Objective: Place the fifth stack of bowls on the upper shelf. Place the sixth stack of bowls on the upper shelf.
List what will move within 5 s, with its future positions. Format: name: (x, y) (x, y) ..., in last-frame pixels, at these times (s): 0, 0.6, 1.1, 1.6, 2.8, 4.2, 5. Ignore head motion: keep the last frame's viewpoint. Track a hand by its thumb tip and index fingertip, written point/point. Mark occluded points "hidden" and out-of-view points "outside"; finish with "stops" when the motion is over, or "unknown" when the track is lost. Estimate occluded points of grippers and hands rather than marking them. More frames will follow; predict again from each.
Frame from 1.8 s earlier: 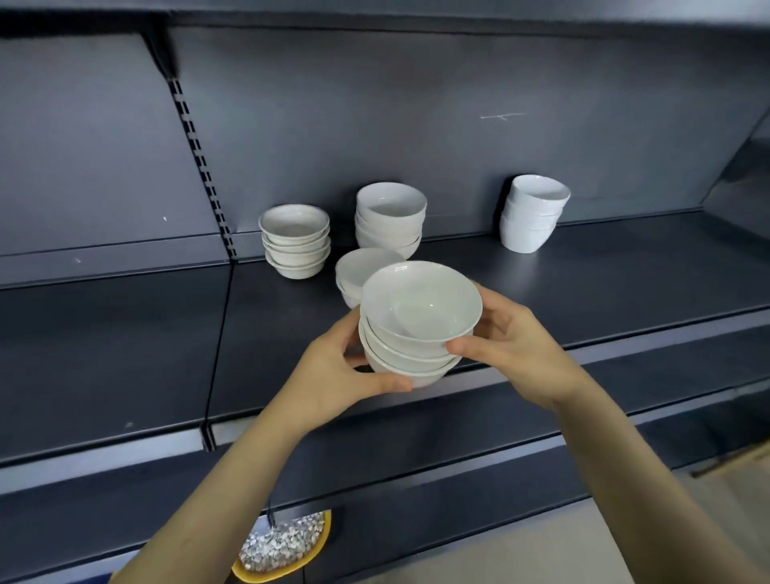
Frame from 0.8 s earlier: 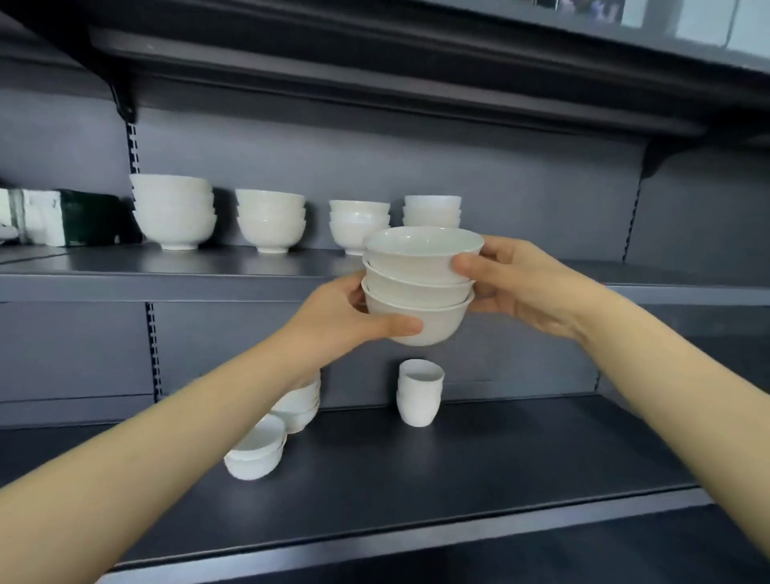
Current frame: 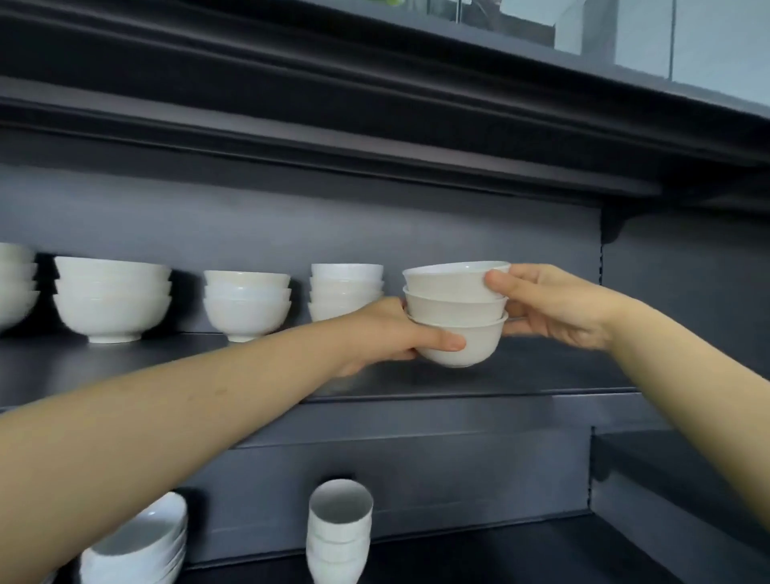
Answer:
stack of three white bowls: (456, 312) (518, 315) (507, 312) (507, 312) (494, 308) stops
left hand: (464, 348)/(454, 312) (517, 334)/(503, 314) (509, 328)/(496, 312) (503, 331)/(481, 317) outside/(369, 477) outside outside
right hand: (484, 281)/(460, 284) (538, 295)/(515, 301) (529, 295)/(512, 298) (528, 295)/(519, 282) outside/(470, 464) outside outside

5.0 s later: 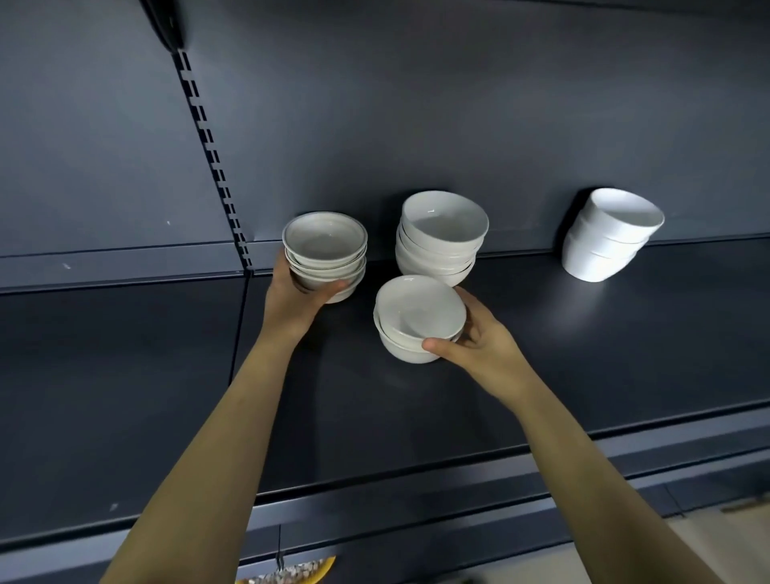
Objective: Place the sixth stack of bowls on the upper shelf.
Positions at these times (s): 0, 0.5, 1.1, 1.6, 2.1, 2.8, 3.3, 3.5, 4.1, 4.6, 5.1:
stack of four shallow white bowls: (325, 254) (312, 301) (312, 367) (313, 365) (321, 374) outside hidden hidden outside outside outside
left hand: (349, 283)/(306, 240) (324, 337)/(280, 286) (323, 445)/(281, 345) (323, 434)/(282, 356) (327, 453)/(291, 375) outside/(750, 453) unknown
right hand: (424, 347)/(439, 292) (420, 344)/(450, 278) (340, 415)/(353, 324) (326, 400)/(334, 318) (331, 416)/(336, 333) outside unknown

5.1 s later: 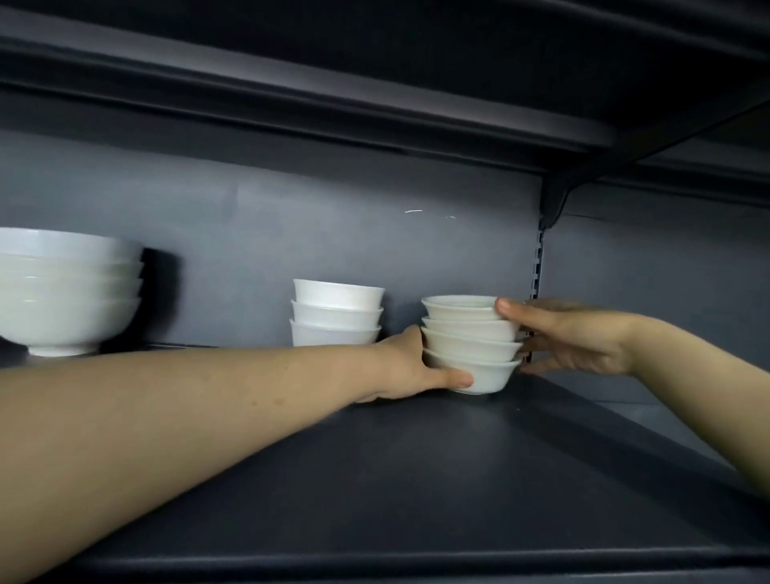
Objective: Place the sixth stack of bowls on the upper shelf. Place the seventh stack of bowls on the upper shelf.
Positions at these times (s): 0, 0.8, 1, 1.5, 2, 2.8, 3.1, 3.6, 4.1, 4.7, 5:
left hand: (470, 380)/(441, 339) (471, 377)/(440, 319) (464, 378)/(442, 339) (481, 383)/(451, 327) (480, 380)/(439, 317) (471, 372)/(447, 331) (469, 367)/(437, 344) (467, 366)/(446, 349) (387, 389)/(372, 351) unknown
right hand: (496, 309)/(481, 324) (500, 306)/(481, 322) (503, 307)/(484, 322) (502, 306)/(486, 326) (502, 309)/(482, 325) (496, 305)/(484, 327) (492, 297)/(499, 299) (489, 294)/(485, 312) (463, 342)/(458, 295) unknown

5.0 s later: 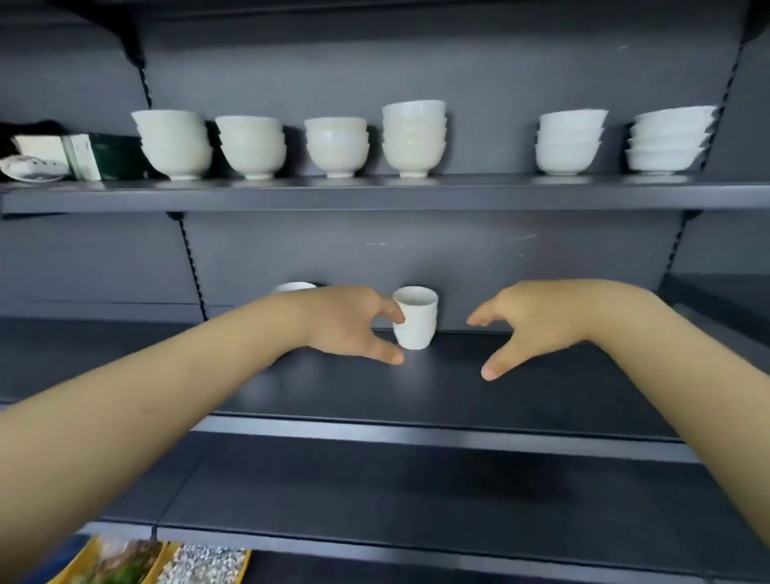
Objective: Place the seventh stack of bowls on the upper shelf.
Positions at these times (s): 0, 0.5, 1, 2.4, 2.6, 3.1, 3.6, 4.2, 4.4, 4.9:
stack of four deep white bowls: (295, 289) (295, 289) (295, 289) (292, 310) (296, 313) (306, 327) (300, 335) (294, 340) stops
left hand: (405, 352)/(409, 315) (309, 387)/(293, 362) (255, 361)/(216, 338) (230, 370)/(228, 354) (263, 359)/(258, 340) (290, 349)/(286, 321) (281, 363)/(281, 333) (270, 366)/(276, 331) (272, 372)/(278, 334) (275, 380)/(281, 336)
right hand: (479, 373)/(464, 320) (373, 378)/(372, 334) (292, 333)/(316, 297) (264, 313)/(302, 294) (269, 316)/(307, 295) (283, 329)/(314, 306) (279, 337)/(304, 312) (284, 343)/(301, 318) (283, 343)/(300, 316) (276, 338)/(303, 319)

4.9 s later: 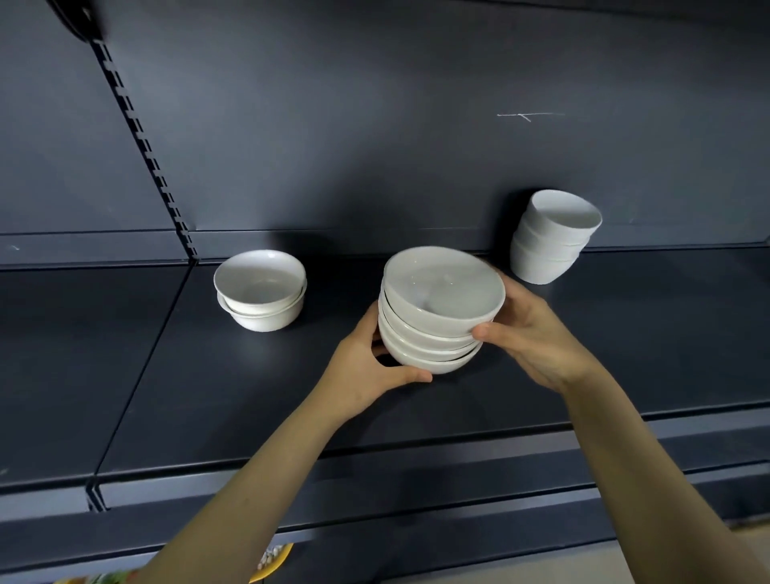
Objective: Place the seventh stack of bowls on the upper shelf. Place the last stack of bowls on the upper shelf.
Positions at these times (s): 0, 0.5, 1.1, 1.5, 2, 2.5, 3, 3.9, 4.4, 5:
stack of four deep white bowls: (438, 309) outside hidden hidden outside outside outside outside outside outside
left hand: (431, 381)/(402, 295) (751, 554)/(676, 390) unknown
right hand: (465, 327)/(459, 269) outside unknown

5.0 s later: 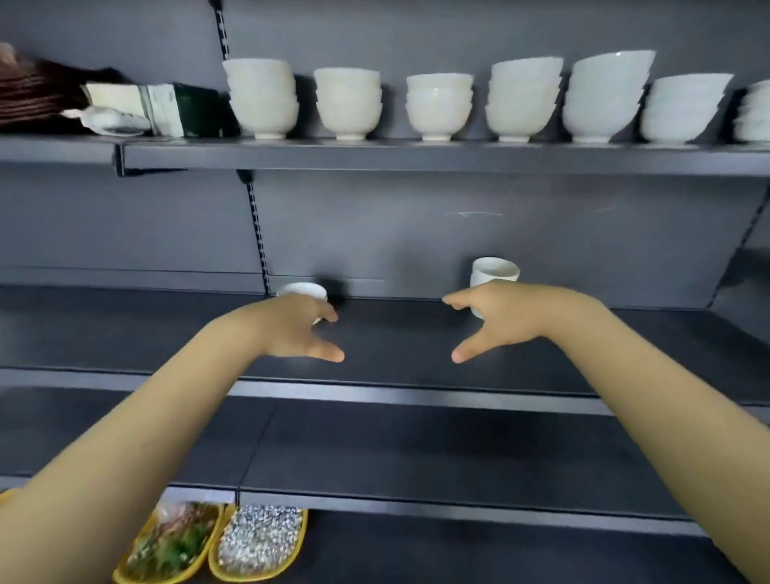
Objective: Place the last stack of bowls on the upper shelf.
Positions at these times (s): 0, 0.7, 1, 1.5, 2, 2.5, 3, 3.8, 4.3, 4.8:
stack of two white bowls: (302, 296) (302, 296) (298, 298) (294, 312) (299, 318) (434, 300) (681, 258) outside outside outside
left hand: (345, 355)/(339, 317) (297, 339)/(274, 319) (308, 323)/(283, 305) (296, 341)/(288, 311) (300, 353)/(299, 313) (436, 348)/(441, 298) (682, 303)/(653, 246) outside outside outside
right hand: (450, 356)/(441, 295) (328, 316)/(341, 285) (299, 312)/(323, 283) (291, 329)/(318, 299) (302, 339)/(317, 306) (428, 321)/(448, 282) (702, 279)/(705, 246) outside outside outside

